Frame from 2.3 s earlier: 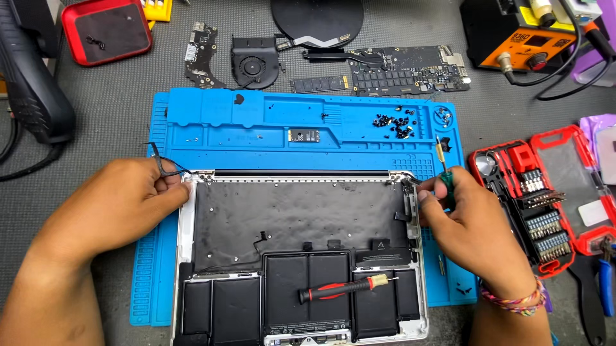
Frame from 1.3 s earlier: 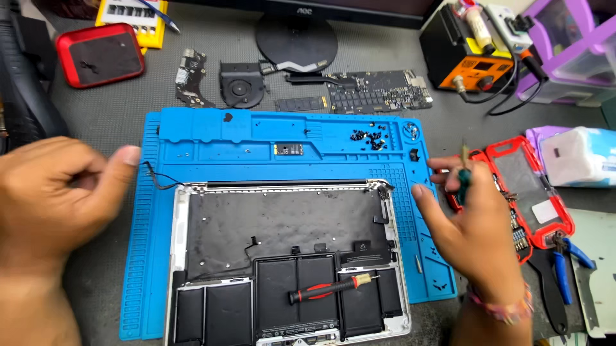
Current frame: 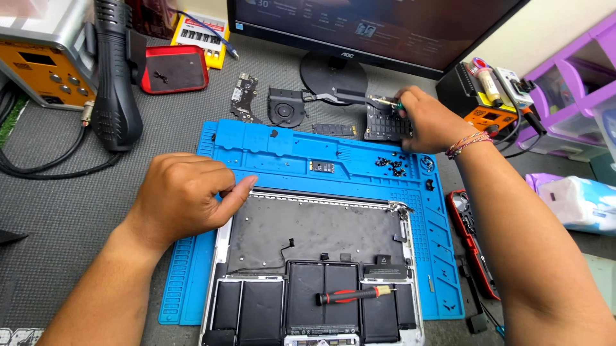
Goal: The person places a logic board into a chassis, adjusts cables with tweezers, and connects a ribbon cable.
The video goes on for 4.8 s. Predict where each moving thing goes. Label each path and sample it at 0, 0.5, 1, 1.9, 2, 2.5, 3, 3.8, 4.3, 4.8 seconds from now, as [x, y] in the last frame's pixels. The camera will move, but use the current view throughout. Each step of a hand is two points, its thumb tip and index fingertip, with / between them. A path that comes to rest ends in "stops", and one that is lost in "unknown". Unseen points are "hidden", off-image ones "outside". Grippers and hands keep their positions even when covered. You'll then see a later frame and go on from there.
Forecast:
black laptop logic board: [390, 121] [365, 176] [328, 221] [318, 183] [319, 183] [317, 183] [321, 201] [335, 236] [325, 229] [332, 230]
green-handled screwdriver: [393, 104] [382, 158] [339, 206] [382, 255] [379, 262] [374, 269] [343, 292] [340, 318] stops
left hand: [253, 177]/[213, 200] [309, 232]/[295, 206] [318, 253]/[314, 190] [287, 221]/[288, 160] [288, 221]/[289, 161] [287, 220]/[289, 162] [288, 236]/[296, 173] [296, 270]/[312, 209] [287, 264]/[302, 201] [294, 261]/[314, 204]
right hand: [405, 146]/[395, 104] [394, 208]/[382, 151] [358, 243]/[348, 199] [360, 284]/[379, 276] [362, 282]/[377, 279] [358, 280]/[368, 274] [347, 288]/[350, 288] [349, 343]/[358, 311] outside/[356, 318] outside/[356, 316]

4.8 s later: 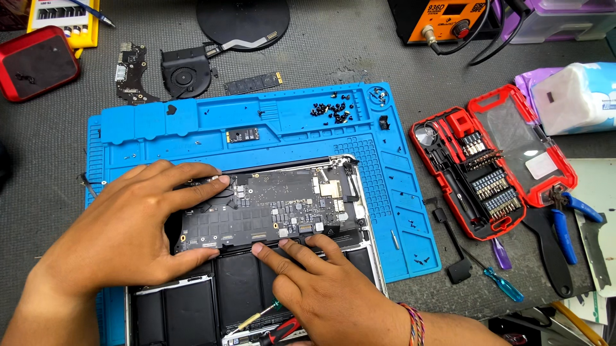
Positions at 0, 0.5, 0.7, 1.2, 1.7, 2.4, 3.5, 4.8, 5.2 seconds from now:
black laptop logic board: [262, 207] [258, 208] [261, 208] [262, 208] [267, 207] [266, 209] [249, 200] [221, 146] [266, 192]
green-handled screwdriver: [267, 310] [267, 311] [269, 308] [369, 181] [373, 181] [338, 290] [371, 253] [388, 235] [403, 189]
left hand: [216, 255]/[228, 183] [212, 260]/[220, 182] [216, 260]/[223, 185] [216, 255]/[227, 185] [223, 254]/[232, 184] [225, 255]/[230, 185] [210, 247]/[211, 180] [107, 193]/[165, 180] [223, 248]/[206, 178]
right hand: [266, 344]/[298, 298] outside/[299, 299] [269, 338]/[296, 297] [360, 205]/[377, 196] [353, 199]/[370, 192] [309, 276]/[304, 268] [343, 232]/[330, 226] [358, 219]/[340, 206] [392, 176]/[360, 150]

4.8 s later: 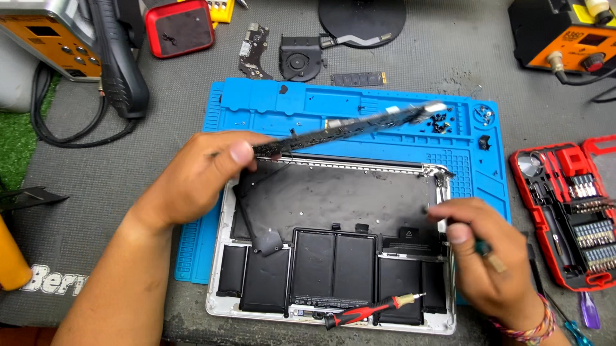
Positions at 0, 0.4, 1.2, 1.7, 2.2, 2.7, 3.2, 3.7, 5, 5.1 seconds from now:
black laptop logic board: [342, 128] [367, 180] [338, 147] [334, 152] [340, 164] [346, 175] [346, 178] [334, 183] [343, 193] [344, 192]
green-handled screwdriver: [486, 252] [509, 211] [391, 269] [393, 273] [391, 275] [392, 277] [391, 280] [389, 290] [374, 297] [376, 295]
left hand: [247, 146]/[279, 148] [321, 221]/[324, 154] [308, 188]/[297, 133] [309, 190]/[298, 140] [313, 198]/[310, 150] [317, 218]/[316, 159] [313, 217]/[311, 161] [298, 216]/[297, 161] [302, 226]/[311, 171] [304, 225]/[311, 169]
right hand: [456, 228]/[433, 211] [502, 194]/[464, 162] [369, 241]/[361, 229] [371, 257]/[359, 234] [365, 253]/[357, 234] [369, 256]/[359, 231] [366, 259]/[359, 233] [366, 271]/[360, 233] [363, 281]/[359, 237] [364, 277]/[359, 235]

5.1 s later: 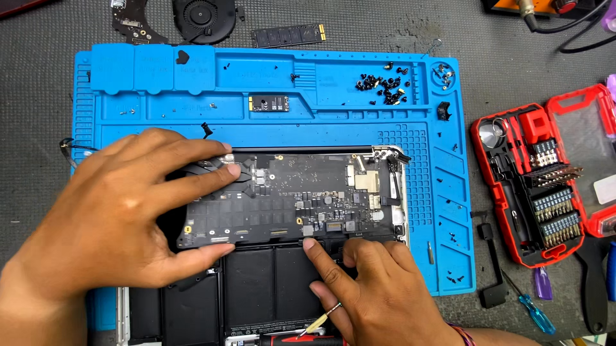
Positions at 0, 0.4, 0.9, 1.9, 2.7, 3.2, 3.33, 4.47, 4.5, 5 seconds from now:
black laptop logic board: [281, 198] [299, 204] [308, 201] [306, 200] [303, 199] stops
green-handled screwdriver: [330, 311] [331, 312] [330, 313] [329, 317] [346, 313] stops
left hand: [233, 248]/[233, 176] [250, 251]/[255, 180] [265, 249]/[267, 172] [262, 240]/[267, 171] [258, 245]/[263, 174] [254, 248]/[273, 190] [254, 246]/[275, 188] [258, 247]/[275, 190] [258, 246]/[275, 189] [258, 252]/[278, 193]
right hand: [317, 288]/[308, 242] [316, 288]/[309, 245] [315, 287]/[307, 241] [312, 292]/[309, 244] [320, 298]/[309, 243] [321, 299]/[312, 245] [322, 299]/[311, 245] [320, 301]/[310, 247] [320, 301]/[310, 247] [325, 303]/[313, 244]

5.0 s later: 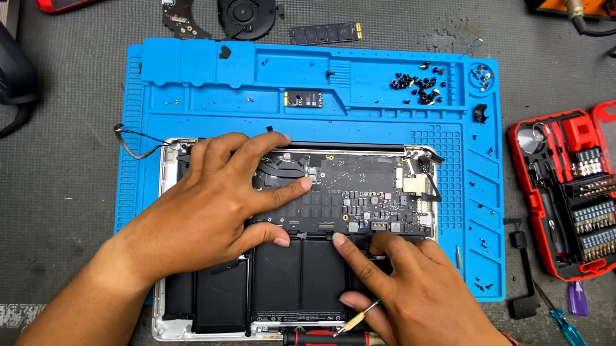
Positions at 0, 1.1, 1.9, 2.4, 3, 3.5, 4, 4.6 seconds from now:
green-handled screwdriver: [368, 310] [578, 313] [562, 313] stops
left hand: [287, 241]/[309, 185] [284, 240]/[308, 185] [287, 241]/[307, 183] [288, 242]/[307, 184] [298, 238]/[314, 188] stops
right hand: [347, 298]/[339, 238] [556, 302]/[569, 288] [428, 213]/[436, 173] [413, 163]/[411, 151] [416, 158]/[418, 154] [469, 230]/[471, 215] [436, 251]/[429, 219] [434, 255]/[433, 231]

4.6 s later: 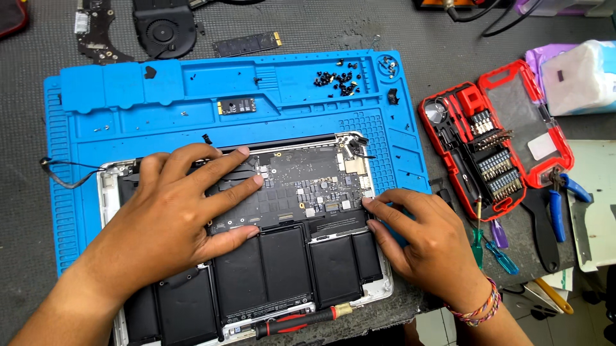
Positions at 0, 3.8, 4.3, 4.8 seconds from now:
black tweezers: hidden [539, 207] [529, 203] [596, 227]
right hand: [373, 222]/[367, 203] [566, 236]/[559, 221] [540, 220]/[544, 228] [569, 229]/[561, 229]

